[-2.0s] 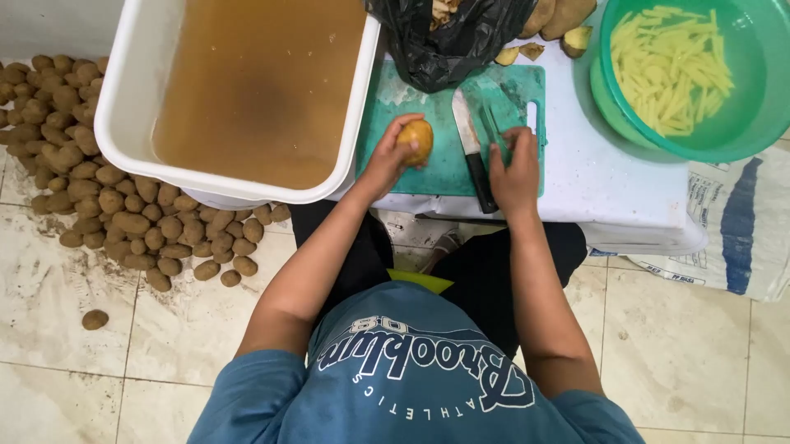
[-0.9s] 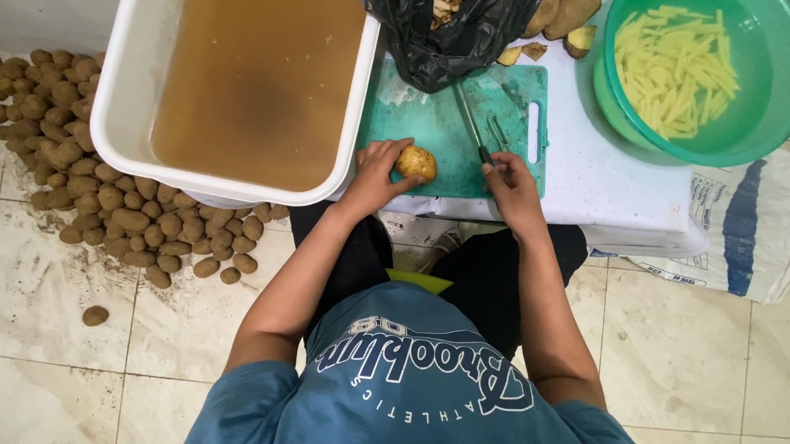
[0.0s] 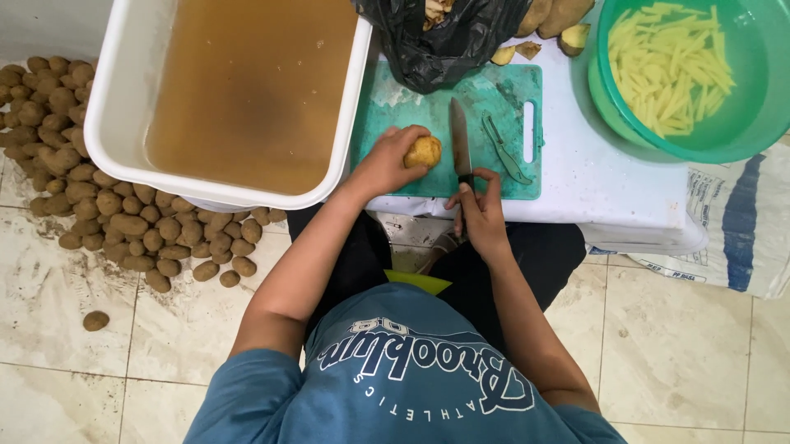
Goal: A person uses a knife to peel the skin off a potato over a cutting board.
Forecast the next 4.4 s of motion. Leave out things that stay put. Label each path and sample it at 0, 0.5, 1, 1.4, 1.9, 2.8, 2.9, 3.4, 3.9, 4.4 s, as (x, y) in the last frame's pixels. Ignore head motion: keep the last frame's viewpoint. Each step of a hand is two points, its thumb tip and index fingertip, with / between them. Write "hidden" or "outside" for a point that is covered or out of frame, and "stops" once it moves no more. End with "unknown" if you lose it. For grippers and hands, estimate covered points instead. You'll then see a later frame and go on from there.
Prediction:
yellow-brown potato: (421, 153) (416, 147) (417, 144) (418, 143) (417, 141) (419, 143) (419, 141) (417, 143) (415, 141) (416, 136)
black-handled knife: (463, 164) (447, 159) (439, 157) (439, 154) (439, 149) (439, 153) (439, 153) (445, 161) (459, 150) (461, 154)
left hand: (423, 172)/(430, 137) (426, 165)/(423, 128) (430, 158)/(421, 124) (431, 157)/(422, 124) (432, 154)/(420, 125) (433, 156)/(423, 127) (433, 154)/(422, 126) (429, 157)/(423, 126) (422, 150)/(423, 124) (434, 147)/(443, 127)
right hand: (466, 186)/(468, 173) (450, 189)/(452, 156) (444, 191)/(443, 160) (443, 191)/(443, 162) (442, 182)/(441, 155) (440, 182)/(440, 154) (441, 183)/(441, 154) (447, 193)/(447, 167) (461, 188)/(477, 147) (464, 195)/(486, 150)

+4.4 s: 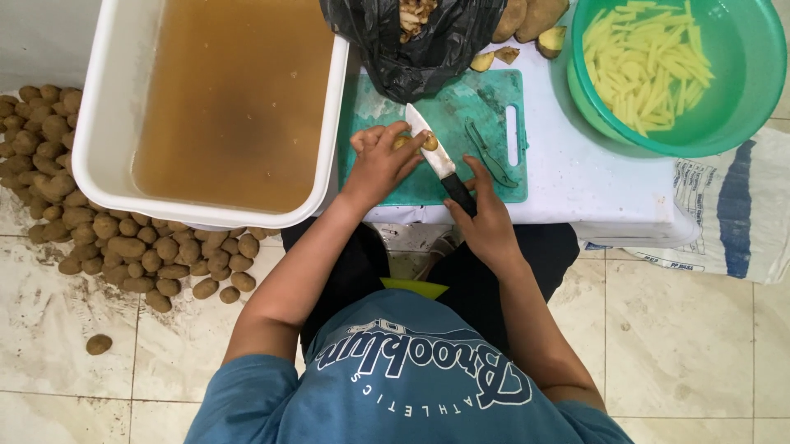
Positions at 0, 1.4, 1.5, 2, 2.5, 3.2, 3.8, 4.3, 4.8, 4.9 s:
green vegetable peeler: (489, 157) (489, 157) (489, 157) (489, 157) (489, 157) (489, 157) (481, 153) (410, 167) (421, 160) (432, 154)
small round potato slice: (430, 142) (433, 67) (437, 9) hidden hidden hidden hidden hidden hidden hidden
left hand: (419, 155)/(426, 136) (414, 168)/(411, 138) (413, 174)/(413, 140) (404, 166)/(395, 131) (402, 179)/(393, 142) (389, 125)/(400, 115) (372, 122)/(401, 123) (388, 127)/(402, 120) (381, 124)/(407, 134) (378, 124)/(409, 137)
right hand: (450, 202)/(468, 157) (442, 76)/(437, 72) (440, 14)/(444, 9) (440, 86)/(420, 63) (392, 174)/(400, 135) (449, 173)/(465, 150) (484, 166)/(499, 160) (430, 174)/(433, 179) (440, 163)/(435, 169) (451, 153)/(444, 159)

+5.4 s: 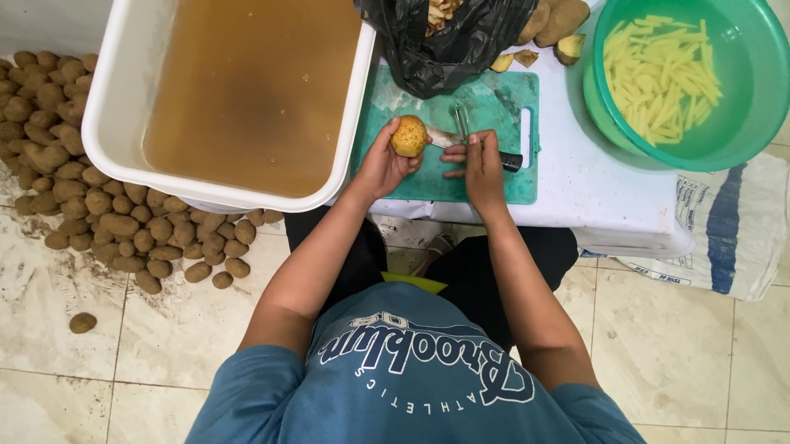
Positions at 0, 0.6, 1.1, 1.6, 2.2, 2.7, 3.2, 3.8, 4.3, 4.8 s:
black-handled knife: (469, 149) (477, 128) stops
green vegetable peeler: (465, 131) (476, 113) (427, 149) (425, 145) (418, 146) (422, 136) (417, 144) (417, 144) (423, 150) (455, 138)
left hand: (395, 116)/(420, 131) (400, 120)/(412, 110) (402, 123)/(415, 120) (403, 122)/(414, 125) (403, 118)/(416, 119) (397, 120)/(414, 128) (397, 117)/(415, 119) stops
right hand: (475, 136)/(466, 144) (486, 116)/(480, 123) (436, 164)/(435, 167) (433, 159)/(435, 142) (427, 161)/(422, 134) (432, 152)/(427, 127) (427, 162)/(422, 135) (429, 158)/(421, 135) (431, 165)/(433, 134) (450, 145)/(463, 128)

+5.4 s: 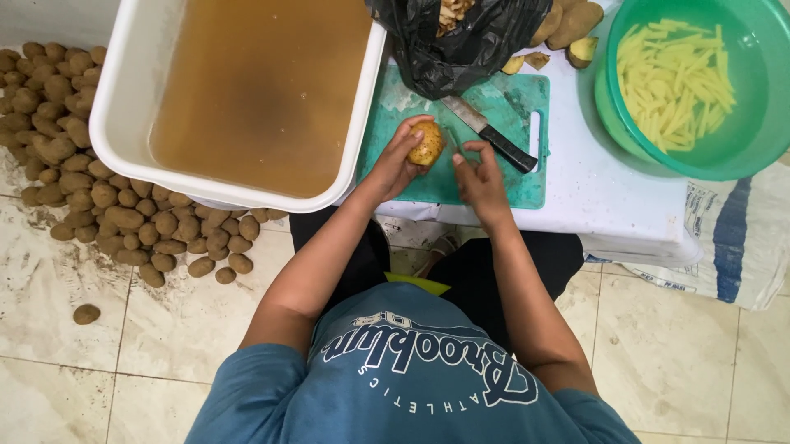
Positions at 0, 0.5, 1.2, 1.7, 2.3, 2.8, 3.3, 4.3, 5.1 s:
green vegetable peeler: (459, 149) (437, 159) (428, 161) (430, 148) (431, 159) (436, 150) (437, 157) (466, 136) (484, 123)
left hand: (422, 131)/(430, 115) (410, 119)/(430, 116) (404, 119)/(431, 120) (408, 124)/(427, 121) (413, 125)/(435, 124) (414, 129)/(435, 126) (417, 130)/(439, 128) (406, 118)/(426, 121) (391, 112)/(419, 121)
right hand: (458, 158)/(460, 150) (443, 159)/(444, 146) (438, 169)/(436, 143) (436, 159)/(432, 137) (441, 168)/(437, 142) (445, 163)/(441, 141) (447, 166)/(448, 137) (473, 144)/(468, 133) (475, 149)/(488, 124)

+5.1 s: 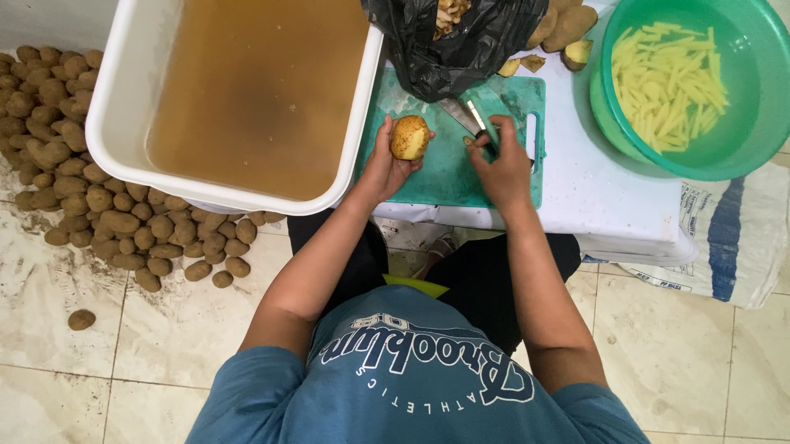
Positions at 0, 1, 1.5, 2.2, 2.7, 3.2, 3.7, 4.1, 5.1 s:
yellow-brown potato: (410, 138) (409, 136) (407, 138) (414, 140) (413, 139) (418, 142) (417, 141) (417, 140) (430, 159)
green vegetable peeler: (481, 123) (515, 3) (436, 118) (474, 65) outside (439, 145) (430, 155) (426, 157) (446, 142)
left hand: (388, 114)/(416, 122) (384, 114)/(416, 120) (385, 111)/(416, 124) (393, 120)/(419, 124) (393, 118)/(421, 123) (408, 126)/(421, 112) (400, 123)/(417, 124) (402, 121)/(416, 119) (419, 139)/(437, 137)
right hand: (472, 150)/(485, 125) outside (423, 141)/(441, 107) (459, 92)/(480, 72) outside (447, 150)/(448, 149) (436, 164)/(435, 163) (436, 165)/(433, 138) (453, 154)/(452, 136)

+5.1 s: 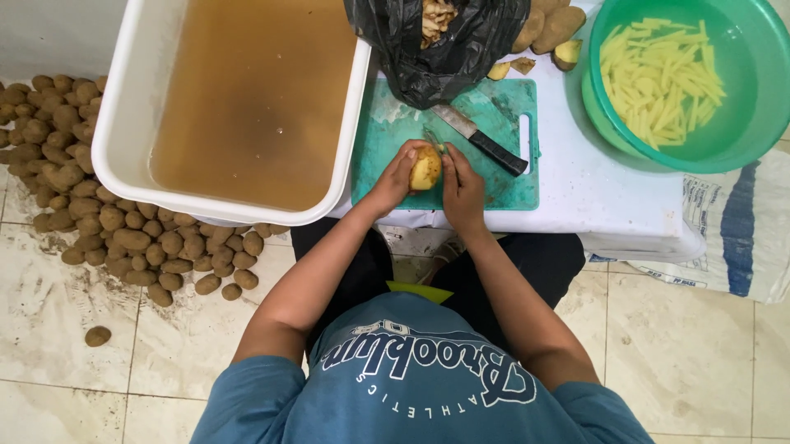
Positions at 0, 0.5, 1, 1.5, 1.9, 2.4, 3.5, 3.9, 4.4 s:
yellow-brown potato: (425, 168) (416, 154) (416, 154) (418, 157) (426, 163) (419, 153) (420, 157) stops
green vegetable peeler: (439, 150) (429, 164) (426, 167) (430, 163) (445, 152) (431, 164) (439, 164) (463, 143) (453, 134)
left hand: (413, 149)/(431, 145) (399, 136)/(416, 131) (399, 135)/(417, 130) (404, 140)/(419, 133) (414, 146)/(429, 138) (401, 133)/(421, 134) (408, 135)/(430, 134) (406, 135)/(426, 134) (413, 135)/(428, 135)
right hand: (447, 162)/(445, 144) (434, 173)/(434, 142) (433, 174)/(429, 143) (439, 171)/(432, 147) (456, 163)/(446, 146) (438, 173)/(439, 140) (424, 176)/(448, 133) (442, 166)/(466, 132) (428, 161)/(458, 130)

